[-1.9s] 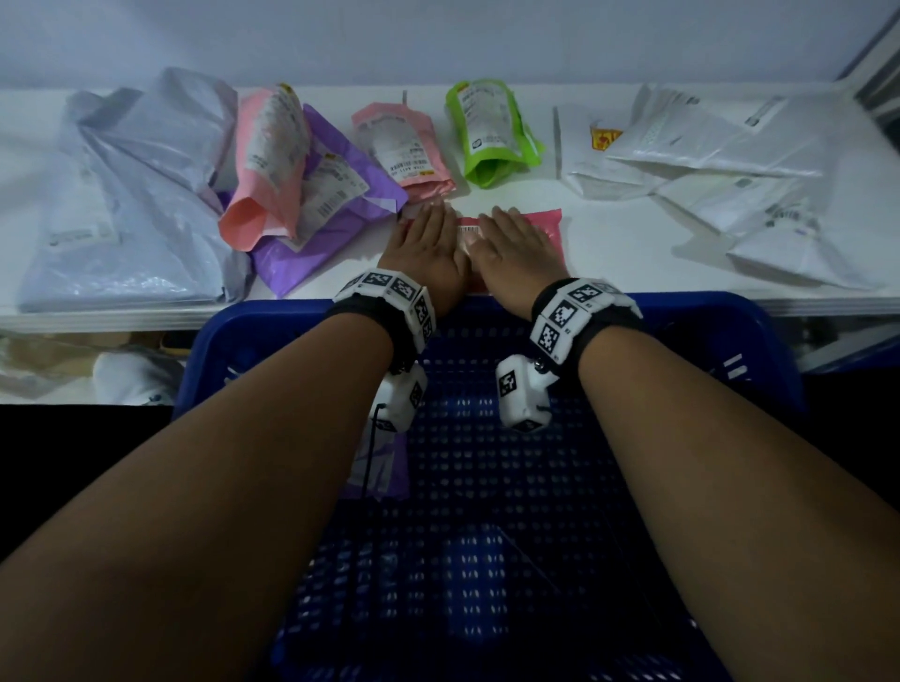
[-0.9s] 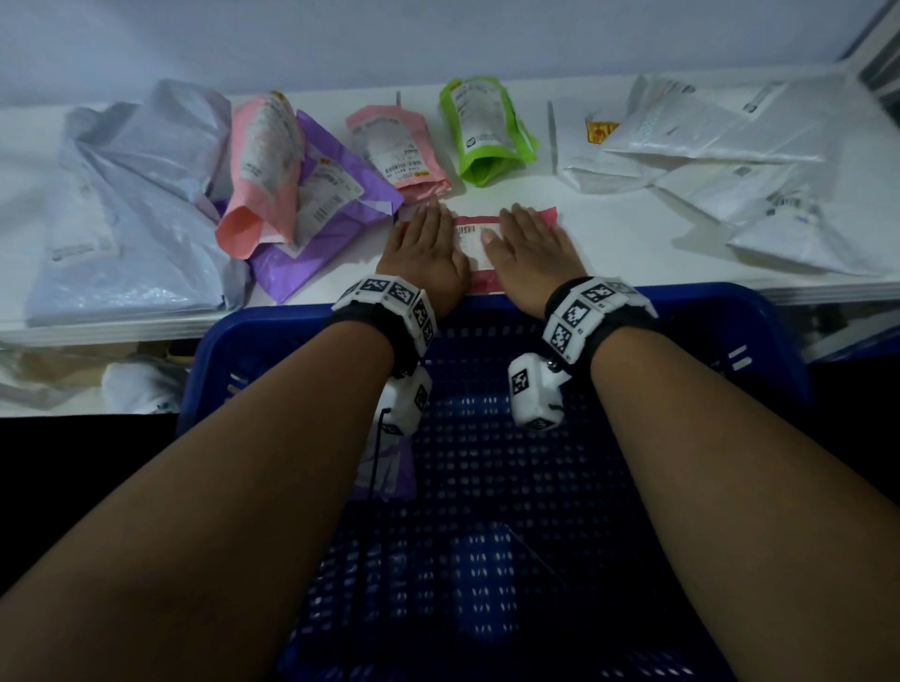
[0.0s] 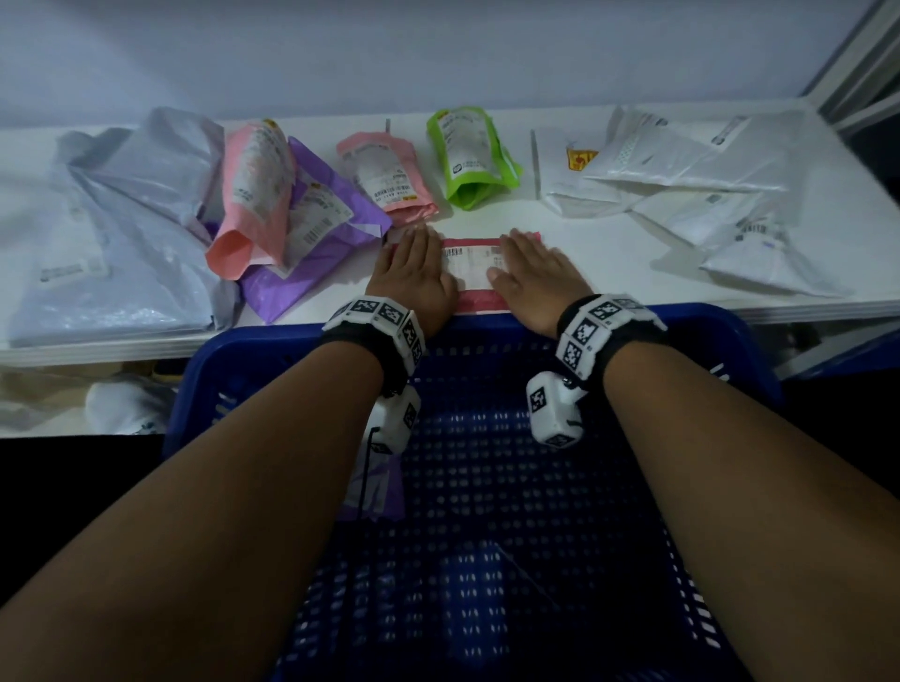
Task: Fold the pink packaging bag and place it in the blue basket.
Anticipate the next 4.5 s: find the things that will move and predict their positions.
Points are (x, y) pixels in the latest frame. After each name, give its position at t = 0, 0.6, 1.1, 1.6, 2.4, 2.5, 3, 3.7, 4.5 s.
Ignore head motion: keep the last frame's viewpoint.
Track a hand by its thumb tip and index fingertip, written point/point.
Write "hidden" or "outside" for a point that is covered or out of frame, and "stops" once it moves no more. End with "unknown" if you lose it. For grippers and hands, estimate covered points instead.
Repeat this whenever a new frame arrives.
left hand: (447, 272)/(431, 235) (453, 287)/(438, 235) (445, 272)/(431, 230) (501, 301)/(517, 257) (483, 264)/(483, 232) (480, 265)/(482, 233) (430, 271)/(422, 234) (437, 272)/(429, 235) (450, 325)/(431, 273)
right hand: (493, 269)/(505, 237) (422, 262)/(433, 234) (484, 279)/(498, 239) (494, 292)/(499, 241) (493, 279)/(502, 237) (492, 280)/(502, 238) (489, 280)/(508, 240) (504, 270)/(515, 234) (525, 347)/(531, 260)

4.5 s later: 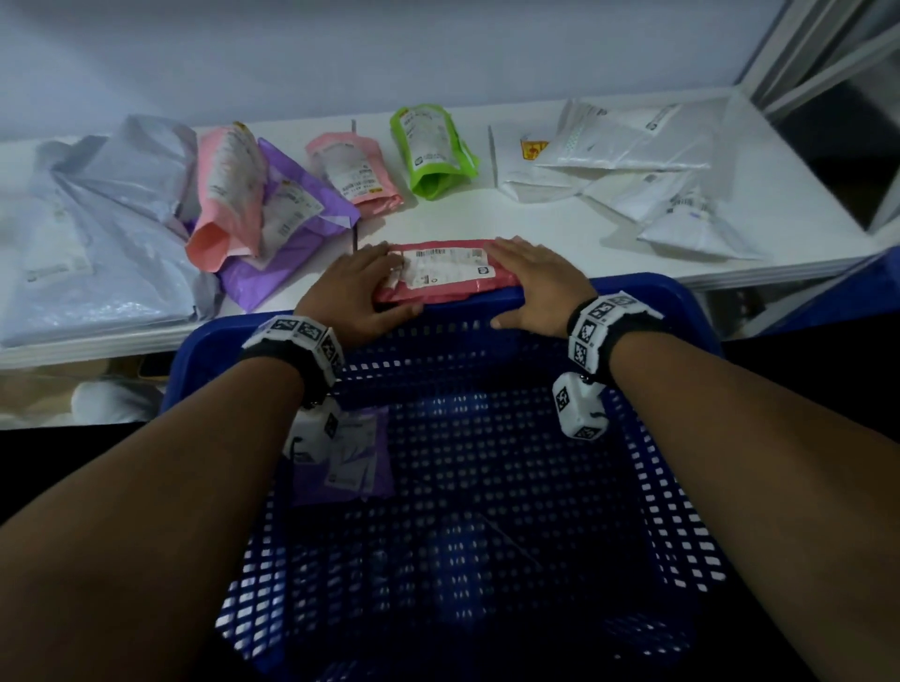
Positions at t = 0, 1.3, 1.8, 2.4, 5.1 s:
dark pink packaging bag: (446, 271) (449, 251) (440, 256) (446, 251) (373, 453)
left hand: (418, 304)/(399, 259) (401, 265)/(399, 229) (398, 267)/(397, 230) (381, 249)/(373, 235) (333, 435)/(329, 436)
right hand: (490, 322)/(490, 242) (390, 254)/(402, 227) (470, 254)/(479, 220) (506, 241)/(505, 245) (420, 472)/(419, 463)

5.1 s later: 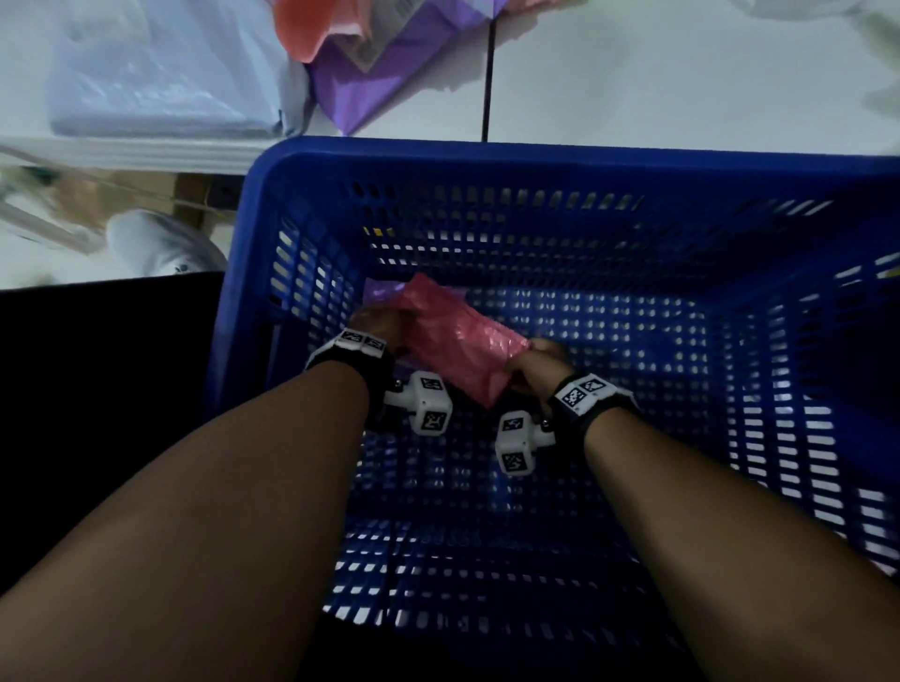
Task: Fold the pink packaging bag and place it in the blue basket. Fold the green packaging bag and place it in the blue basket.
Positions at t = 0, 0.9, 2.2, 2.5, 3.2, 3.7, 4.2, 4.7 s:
dark pink packaging bag: (453, 337) (511, 318) (518, 320) stops
left hand: (412, 309)/(405, 309) (481, 346)/(480, 338) (534, 227)/(524, 239) (570, 89)/(560, 89) (567, 98)/(568, 33) (570, 103)/(562, 37) (571, 101)/(560, 38) (573, 100)/(556, 27)
right hand: (502, 367)/(502, 357) (533, 349)/(521, 316) (547, 236)/(537, 227) (642, 79)/(628, 72) (584, 81)/outside (590, 56)/outside (592, 48)/outside outside

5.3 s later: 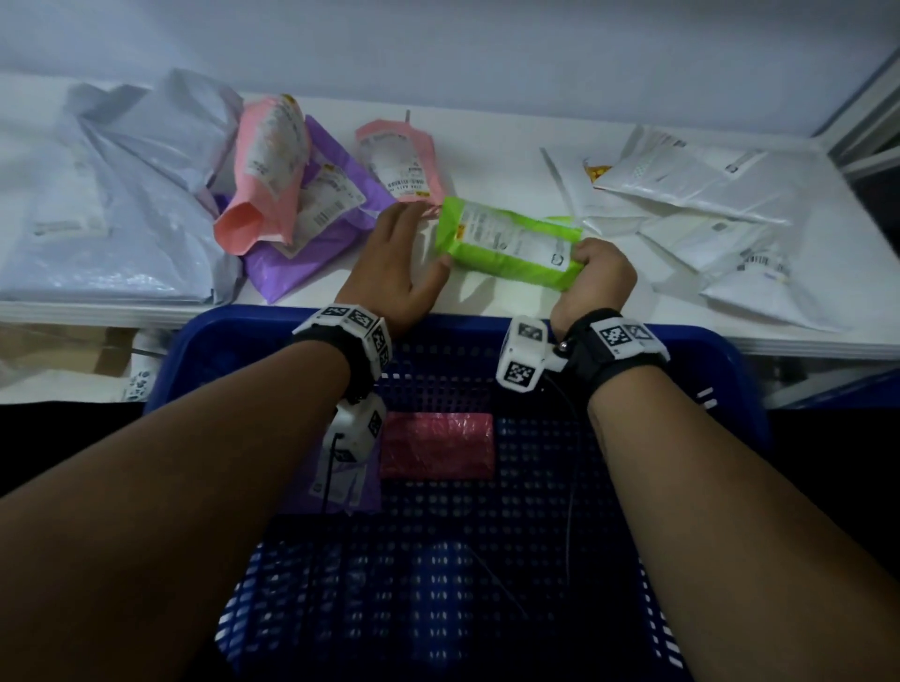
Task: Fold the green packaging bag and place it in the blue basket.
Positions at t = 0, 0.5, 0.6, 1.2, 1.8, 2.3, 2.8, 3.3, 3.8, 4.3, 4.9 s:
green packaging bag: (509, 243) (480, 261) (479, 260) (476, 259) (463, 257) (464, 251) (466, 249) (470, 255) (474, 261) (486, 256) (478, 264)
left hand: (447, 253)/(428, 208) (436, 249)/(419, 214) (435, 249)/(419, 214) (433, 255)/(414, 205) (463, 292)/(462, 240) (462, 284)/(456, 231) (463, 284)/(454, 234) (467, 282)/(460, 230) (466, 278)/(458, 231) (451, 290)/(451, 239) (475, 293)/(459, 231)
right hand: (568, 255)/(567, 252) (539, 260)/(537, 249) (540, 259)/(537, 242) (528, 264)/(529, 232) (508, 251)/(512, 226) (521, 255)/(513, 228) (539, 256)/(533, 231) (519, 252)/(520, 234) (540, 254)/(532, 246) (429, 259)/(425, 236) (502, 253)/(521, 224)

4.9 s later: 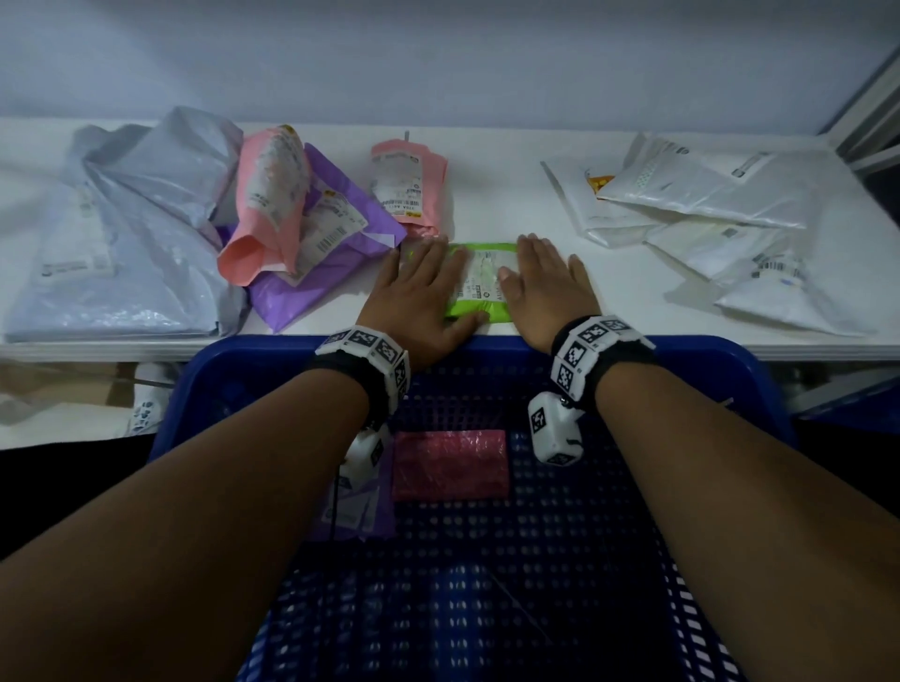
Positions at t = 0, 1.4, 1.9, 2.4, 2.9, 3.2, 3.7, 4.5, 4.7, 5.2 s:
green packaging bag: (482, 281) (476, 282) (472, 280) (475, 280) (475, 279) (474, 279) (474, 279) (471, 278) (470, 280) (511, 270)
right hand: (506, 270)/(524, 238) (506, 265)/(516, 241) (493, 264)/(507, 224) (519, 254)/(555, 222) (518, 254)/(549, 225) (518, 258)/(540, 237) (508, 255)/(519, 232) (475, 262)/(481, 235) (494, 256)/(502, 237) (550, 273)/(569, 245)

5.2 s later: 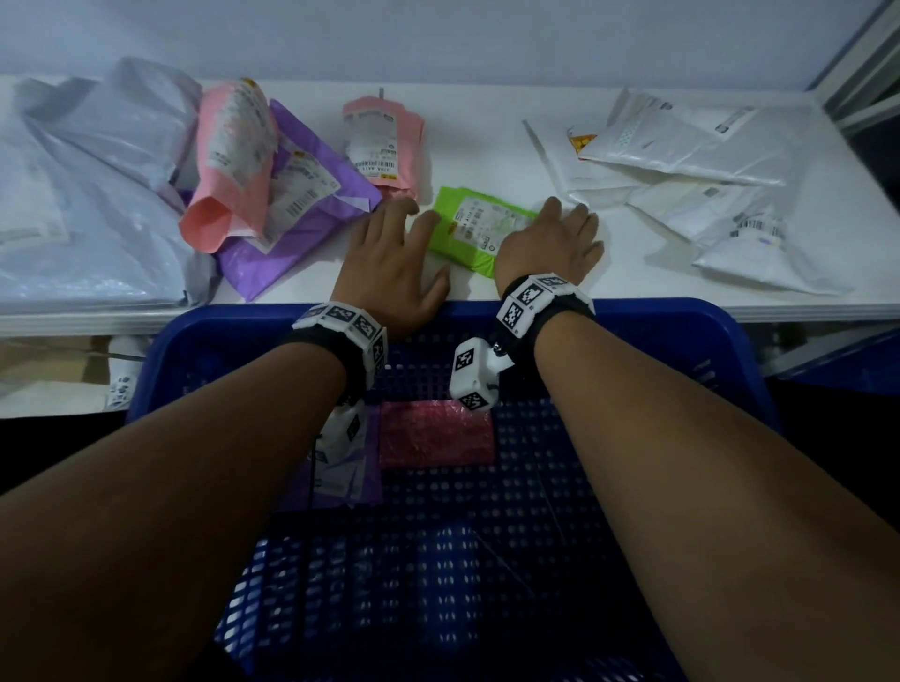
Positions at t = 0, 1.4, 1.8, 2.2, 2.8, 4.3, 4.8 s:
green packaging bag: (492, 235) (484, 223) (471, 215) (467, 215) (485, 295) (458, 513) (438, 452)
left hand: (444, 271)/(430, 225) (443, 279)/(439, 242) (445, 276)/(433, 247) (447, 257)/(417, 246) (474, 278)/(466, 292) (403, 529)/(394, 519) (393, 461)/(342, 441)
right hand: (531, 237)/(552, 208) (518, 220)/(537, 221) (504, 224)/(522, 209) (497, 227)/(509, 205) (520, 311)/(525, 284) (527, 520)/(518, 515) (497, 467)/(523, 441)

